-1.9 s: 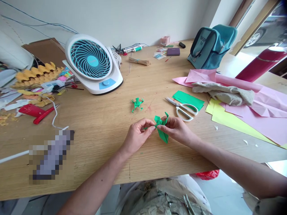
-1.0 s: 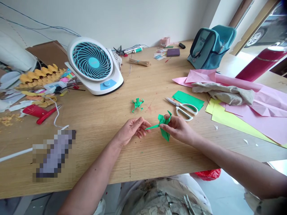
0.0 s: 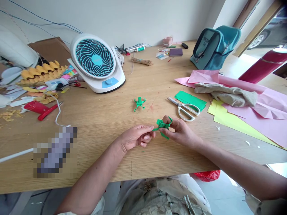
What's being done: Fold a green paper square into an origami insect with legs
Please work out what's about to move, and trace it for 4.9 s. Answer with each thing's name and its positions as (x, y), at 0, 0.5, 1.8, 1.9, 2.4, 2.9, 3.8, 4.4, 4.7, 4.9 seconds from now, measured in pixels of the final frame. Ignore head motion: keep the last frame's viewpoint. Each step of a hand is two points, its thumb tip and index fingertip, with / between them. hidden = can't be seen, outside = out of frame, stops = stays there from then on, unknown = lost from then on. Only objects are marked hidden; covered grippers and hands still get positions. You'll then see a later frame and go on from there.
larger green origami piece with two legs: (163, 127) (162, 137) (164, 128) (165, 128) (164, 129) (163, 126) (167, 126) stops
left hand: (156, 127)/(153, 137) (155, 134)/(150, 135) (160, 125)/(159, 125) (161, 127)/(159, 124) (159, 124)/(157, 122) (158, 122)/(156, 121) (159, 124)/(158, 123) (156, 125)/(155, 126) (152, 128)/(156, 130) (155, 127)/(155, 129)
right hand: (159, 130)/(164, 132) (162, 136)/(156, 136) (157, 128)/(164, 128) (157, 127)/(165, 127) (160, 123)/(159, 126) (158, 129)/(161, 127) (157, 128)/(160, 128) (158, 128)/(161, 130) (158, 131)/(162, 131) (157, 129)/(162, 129)

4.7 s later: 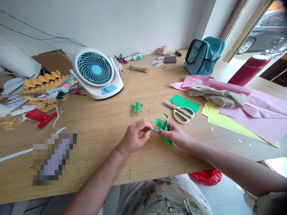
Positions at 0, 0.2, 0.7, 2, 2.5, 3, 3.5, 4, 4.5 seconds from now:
larger green origami piece with two legs: (163, 128) (164, 127) (163, 127) (163, 128) (163, 128) (163, 125) (156, 127) (154, 124) (154, 137)
left hand: (149, 131)/(153, 132) (151, 130)/(152, 132) (152, 130)/(154, 130) (151, 131)/(152, 134) (152, 133)/(151, 136) (162, 135)/(158, 129) (152, 125)/(151, 126) (156, 125)/(152, 124) (151, 140)/(159, 136)
right hand: (154, 133)/(158, 133) (154, 131)/(159, 131) (154, 131)/(159, 132) (154, 136)/(160, 133) (153, 137)/(159, 134) (161, 124)/(161, 127) (153, 133)/(149, 124) (154, 126)/(156, 127) (160, 119)/(158, 127)

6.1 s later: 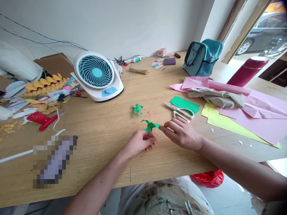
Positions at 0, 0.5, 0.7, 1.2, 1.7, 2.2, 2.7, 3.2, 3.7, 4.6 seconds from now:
larger green origami piece with two legs: (152, 126) (161, 131) (160, 131) (160, 131) (161, 130) (160, 131) (160, 131) (160, 131) (160, 134) (160, 128)
left hand: (158, 136)/(154, 137) (148, 129)/(148, 123) (157, 142)/(161, 141) (160, 142)/(161, 144) (159, 141)/(160, 141) (158, 147)/(164, 145) (161, 147)/(166, 145) (158, 150)/(166, 144) (158, 144)/(161, 141) (159, 139)/(158, 139)
right hand: (164, 130)/(163, 131) (164, 144)/(162, 146) (165, 144)/(163, 147) (166, 141)/(165, 144) (166, 141)/(167, 141) (169, 148)/(166, 149) (173, 146)/(165, 144) (165, 137)/(161, 135) (162, 131)/(158, 130) (164, 129)/(155, 121)

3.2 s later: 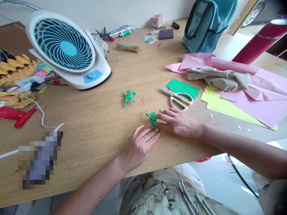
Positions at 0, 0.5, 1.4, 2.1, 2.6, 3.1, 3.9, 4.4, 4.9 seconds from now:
larger green origami piece with two legs: (155, 121) (155, 124) (155, 118) (156, 115) (147, 107) (148, 107) (150, 111) stops
left hand: (154, 142)/(161, 135) (154, 136)/(156, 132) (155, 130)/(153, 129) (146, 123)/(151, 120) (150, 113)/(145, 108) (150, 116)/(145, 113) (148, 116)/(148, 118) (134, 96)/(125, 94) (128, 93)/(126, 91)
right hand: (161, 127)/(156, 126) (157, 121)/(152, 120) (159, 119)/(149, 110) (157, 105)/(154, 107) (150, 107)/(148, 107) (150, 107)/(147, 112) (149, 110)/(151, 116) (148, 113)/(152, 117) (147, 114)/(152, 117)

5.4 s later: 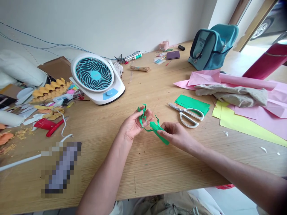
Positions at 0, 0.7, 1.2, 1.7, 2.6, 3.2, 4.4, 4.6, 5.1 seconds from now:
larger green origami piece with two legs: (159, 131) (166, 129) (165, 132) (162, 133) (167, 131) (168, 130) (169, 127) (173, 122) (173, 123)
small green origami figure with four legs: (142, 114) (153, 116) (142, 116) (149, 121) (156, 120) (157, 122) (150, 121) (151, 121) (152, 123)
left hand: (143, 112)/(145, 107) (151, 115)/(151, 104) (142, 114)/(143, 108) (149, 116)/(150, 113) (153, 116)/(154, 116) (153, 118)/(156, 116) (152, 119)/(153, 120) (153, 119)/(154, 122) (155, 122)/(154, 124)
right hand: (156, 132)/(163, 136) (162, 127)/(167, 133) (160, 133)/(169, 136) (157, 132)/(167, 136) (160, 128)/(169, 133) (162, 128)/(168, 133) (167, 129)/(179, 133) (173, 125)/(187, 128) (173, 126)/(184, 130)

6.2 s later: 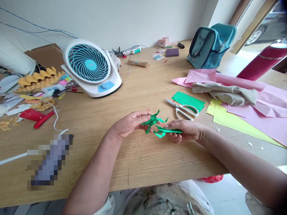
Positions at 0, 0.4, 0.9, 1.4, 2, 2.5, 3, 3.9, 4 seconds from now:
larger green origami piece with two legs: (166, 131) (167, 122) (172, 113) (164, 115) (171, 107) (166, 122) stops
left hand: (153, 118)/(158, 118) (151, 114)/(156, 117) (154, 116)/(156, 120) (162, 116)/(160, 116) (160, 114)/(160, 118) (156, 113)/(156, 116) (157, 116)/(157, 118) stops
right hand: (163, 127)/(172, 134) (168, 119)/(160, 119) (170, 116)/(170, 112) (172, 113)/(166, 107) (169, 110)/(170, 114) (166, 127)/(171, 132) (164, 128)/(171, 132) (165, 126)/(170, 130) (165, 126)/(170, 130)

